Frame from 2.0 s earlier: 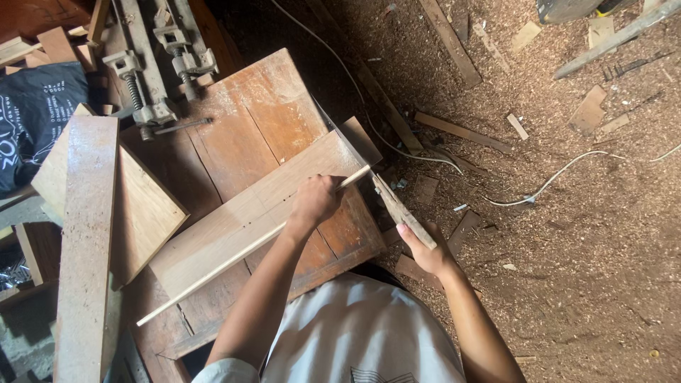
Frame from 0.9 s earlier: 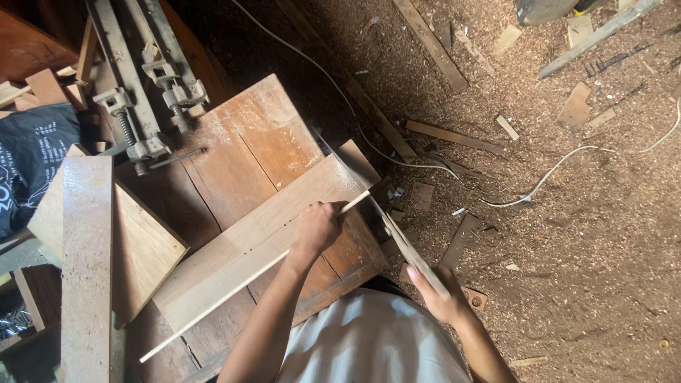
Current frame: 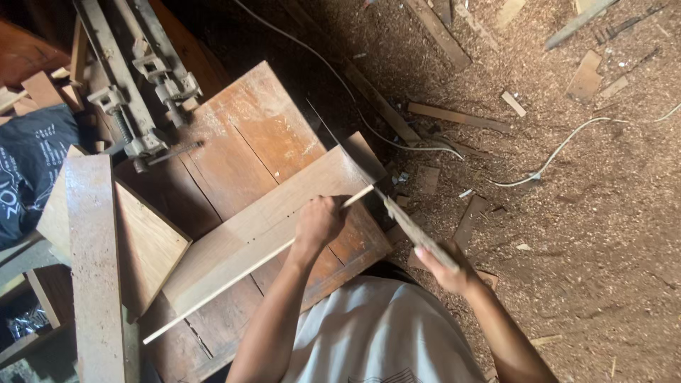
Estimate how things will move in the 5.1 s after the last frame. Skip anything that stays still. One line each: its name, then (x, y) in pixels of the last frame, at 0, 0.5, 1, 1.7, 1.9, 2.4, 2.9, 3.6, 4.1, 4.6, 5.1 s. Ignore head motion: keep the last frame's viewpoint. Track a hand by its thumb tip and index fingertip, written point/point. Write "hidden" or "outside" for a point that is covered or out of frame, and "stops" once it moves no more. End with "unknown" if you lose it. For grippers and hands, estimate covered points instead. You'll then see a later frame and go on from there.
hand saw with wooden handle: (388, 202) (385, 198) (384, 196) (380, 195) (401, 224) (389, 207) (380, 196) (397, 224) (383, 196) (383, 199) (391, 216)
right hand: (423, 248)/(431, 265) (410, 244)/(420, 263) (413, 241)/(418, 255) (405, 235)/(410, 250) (431, 273)/(439, 290) (422, 251)/(420, 255) (406, 240)/(419, 259) (424, 273)/(432, 291) (410, 245)/(420, 262) (418, 252)/(406, 240) (419, 261)/(428, 278)

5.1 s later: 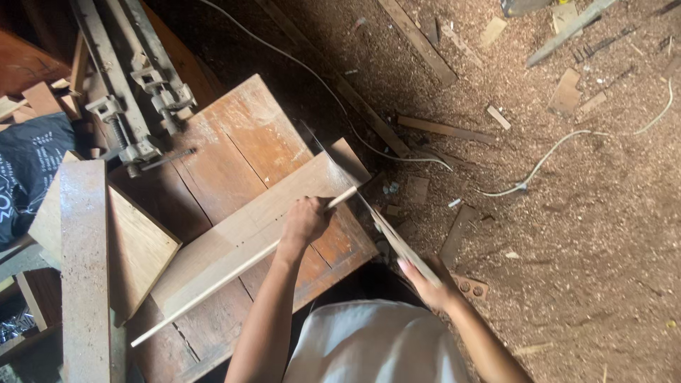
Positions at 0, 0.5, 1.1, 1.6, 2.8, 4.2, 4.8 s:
hand saw with wooden handle: (377, 217) (391, 239) (395, 241) (394, 241) (384, 227) (400, 249) (395, 241)
right hand: (403, 260)/(411, 278) (420, 289)/(428, 307) (424, 298)/(428, 314) (423, 297)/(430, 316) (411, 283)/(417, 299) (432, 305)/(434, 322) (424, 294)/(426, 309)

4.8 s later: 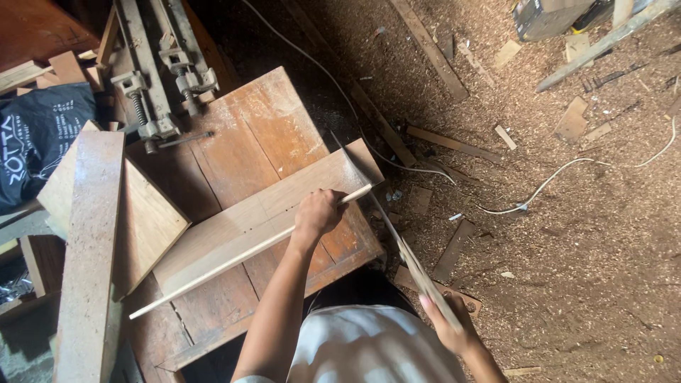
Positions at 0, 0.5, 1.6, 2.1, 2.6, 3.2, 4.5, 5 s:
hand saw with wooden handle: (399, 239) (380, 204) (379, 197) (391, 227) (406, 244) (402, 245) (407, 244) (389, 221)
right hand: (423, 293)/(424, 308) (403, 252)/(403, 260) (398, 247)/(402, 260) (414, 281)/(418, 297) (432, 307)/(437, 325) (431, 304)/(436, 326) (434, 302)/(438, 316) (410, 275)/(417, 290)

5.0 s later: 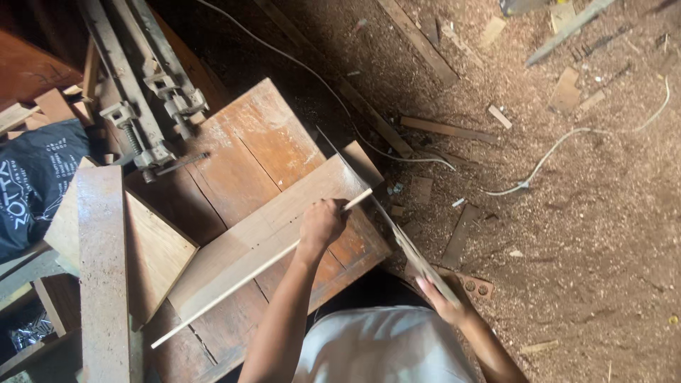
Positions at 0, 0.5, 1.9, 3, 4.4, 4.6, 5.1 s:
hand saw with wooden handle: (394, 226) (410, 238) (377, 208) (377, 208) (405, 234) (381, 202) (393, 216)
left hand: (349, 209)/(348, 205) (347, 209)/(343, 211) (344, 217)/(339, 221) (345, 216)/(337, 216) (346, 208)/(338, 209) (345, 206)/(339, 207) (342, 203)/(332, 208)
right hand: (422, 278)/(430, 291) (448, 301)/(450, 309) (404, 251)/(401, 257) (403, 250)/(408, 260) (437, 285)/(445, 298) (410, 249)/(415, 263) (423, 260)/(428, 273)

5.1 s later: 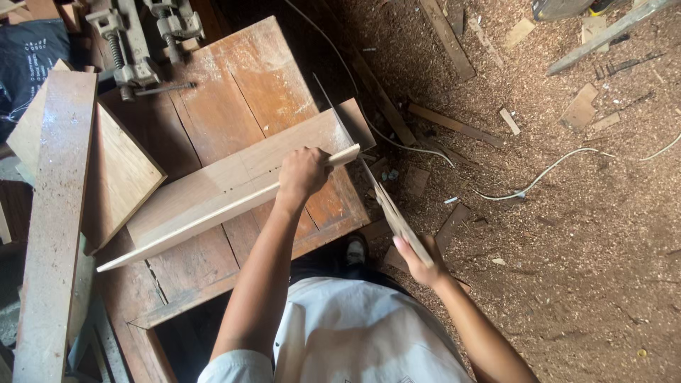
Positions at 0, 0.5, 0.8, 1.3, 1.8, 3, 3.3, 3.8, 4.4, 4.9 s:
hand saw with wooden handle: (377, 186) (381, 197) (365, 164) (373, 180) (387, 197) (385, 201) (366, 167) (370, 179) (381, 198) (389, 210)
left hand: (328, 163)/(318, 167) (332, 166)/(326, 162) (333, 166)/(323, 162) (331, 159)/(327, 157) (335, 160)/(329, 157) (334, 162)/(326, 162) stops
right hand: (397, 236)/(400, 250) (401, 253)/(405, 269) (382, 213)/(389, 228) (391, 238)/(403, 252) (406, 257)/(414, 270) (404, 263)/(414, 283) (381, 218)/(394, 237) (383, 239)/(392, 256) (395, 258)/(407, 276) (409, 272)/(421, 291)

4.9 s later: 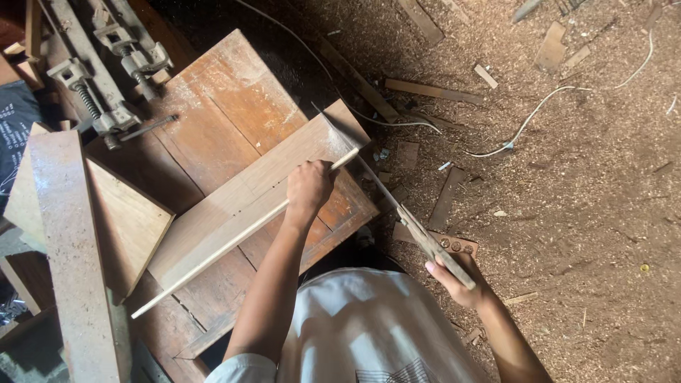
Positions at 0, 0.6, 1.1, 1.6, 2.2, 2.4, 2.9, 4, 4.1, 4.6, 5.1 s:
hand saw with wooden handle: (398, 206) (395, 206) (387, 195) (364, 165) (364, 165) (392, 202) (371, 172) (361, 164) (362, 165) (364, 169) (393, 212)
right hand: (431, 262)/(445, 277) (427, 264)/(444, 278) (416, 249)/(429, 264) (390, 215)/(407, 229) (387, 211)/(404, 227) (422, 255)/(439, 271) (396, 225)/(412, 240) (385, 212)/(399, 225) (386, 215)/(401, 229) (392, 217)/(405, 231) (425, 269)/(438, 286)

